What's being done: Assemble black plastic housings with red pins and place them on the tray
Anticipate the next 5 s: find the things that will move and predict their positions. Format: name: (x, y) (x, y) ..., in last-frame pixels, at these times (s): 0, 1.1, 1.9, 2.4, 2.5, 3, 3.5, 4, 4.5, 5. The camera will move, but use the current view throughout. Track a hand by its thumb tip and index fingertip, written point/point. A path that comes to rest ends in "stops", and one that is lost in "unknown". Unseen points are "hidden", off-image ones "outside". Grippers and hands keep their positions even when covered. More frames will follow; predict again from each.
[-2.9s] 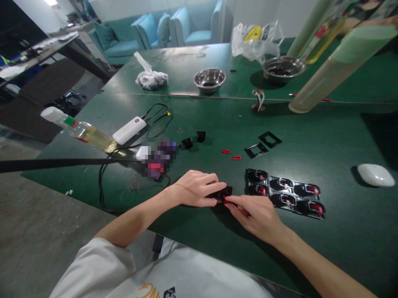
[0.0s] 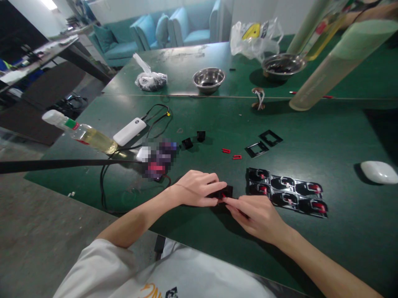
black plastic housing with red pin: (224, 193) (223, 192) (225, 195) (227, 197) (226, 198) (227, 200) (228, 198) (232, 203) (253, 187) (279, 166)
left hand: (220, 197)/(224, 186) (219, 196)/(223, 186) (220, 198)/(223, 186) (221, 199)/(224, 189) (221, 200)/(224, 190) (223, 210)/(225, 189) (225, 206)/(222, 191) (226, 214)/(225, 193) (224, 200)/(222, 192) (223, 200)/(222, 192)
right hand: (231, 206)/(223, 202) (229, 203)/(222, 198) (230, 203)/(227, 190) (228, 204)/(227, 192) (228, 205)/(227, 193) (230, 207)/(229, 196) (232, 207)/(230, 193) (237, 209)/(232, 198) (257, 194)/(258, 184) (284, 172)/(283, 161)

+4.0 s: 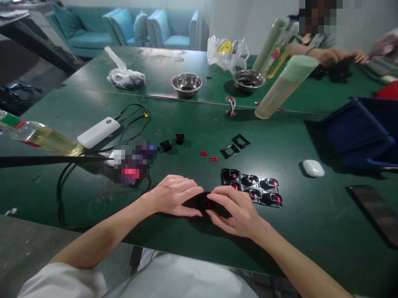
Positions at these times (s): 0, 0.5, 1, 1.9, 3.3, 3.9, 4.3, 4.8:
black plastic housing with red pin: (208, 202) (225, 186) (245, 166) (254, 168) stops
left hand: (203, 213)/(202, 193) (201, 199)/(199, 192) stops
right hand: (212, 208)/(207, 198) (229, 192)/(229, 182) (250, 171)/(249, 162) (255, 168)/(253, 162) (251, 168)/(249, 164) (240, 161)/(238, 157) (233, 154)/(229, 149) (236, 155)/(232, 155)

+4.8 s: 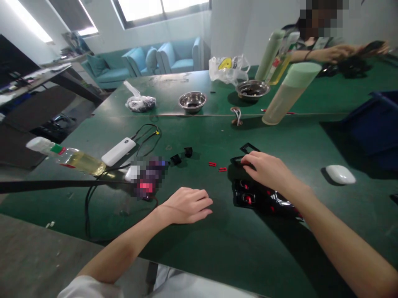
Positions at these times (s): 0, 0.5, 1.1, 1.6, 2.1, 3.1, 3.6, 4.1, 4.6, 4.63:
black rectangular plastic frame: (239, 161) (244, 162) (242, 163) (242, 162) (236, 164) (224, 177) (217, 186) (212, 194) stops
left hand: (212, 211)/(209, 204) (212, 210)/(209, 204) (212, 210)/(208, 204) (211, 210)/(209, 204) (211, 210)/(208, 204) (209, 200)/(204, 197) (210, 199)/(204, 189) (209, 201)/(206, 186) (206, 202)/(205, 190) (206, 202)/(205, 190)
right hand: (246, 165)/(242, 165) (245, 167)/(241, 155) (244, 167)/(243, 158) (243, 166)/(244, 159) (239, 169)/(241, 162) (227, 183)/(230, 176) (222, 192)/(224, 188) (218, 199)/(222, 195) (216, 202)/(220, 198) (216, 202)/(220, 198)

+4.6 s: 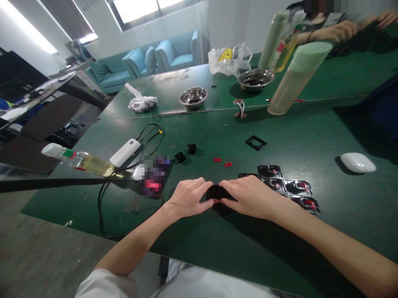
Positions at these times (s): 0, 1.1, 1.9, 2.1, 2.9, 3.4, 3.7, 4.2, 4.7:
left hand: (213, 198)/(211, 186) (212, 198)/(212, 186) (215, 201)/(212, 188) (215, 201)/(212, 188) (216, 203)/(212, 188) (205, 178)/(202, 171) (196, 169)/(190, 156) (193, 170)/(186, 153) (193, 170)/(186, 155)
right hand: (222, 198)/(226, 194) (220, 205)/(214, 196) (222, 207)/(223, 212) (221, 207)/(223, 213) (221, 209)/(223, 214) stops

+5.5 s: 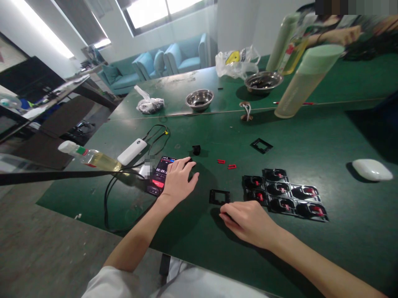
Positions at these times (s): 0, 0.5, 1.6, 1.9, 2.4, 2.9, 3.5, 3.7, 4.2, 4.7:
small black plastic insert: (190, 162) (193, 170) (196, 176) (199, 179) (207, 184) stops
left hand: (195, 172)/(195, 164) (192, 173)/(197, 169) (197, 179)/(202, 173) (201, 182)/(205, 174) (210, 189)/(215, 180) (208, 187)/(216, 178) (207, 185)/(214, 178) (208, 186)/(215, 179) (210, 187)/(214, 178) (207, 187)/(211, 180)
right hand: (224, 214)/(225, 217) (224, 213)/(224, 217) (225, 204)/(220, 193) stops

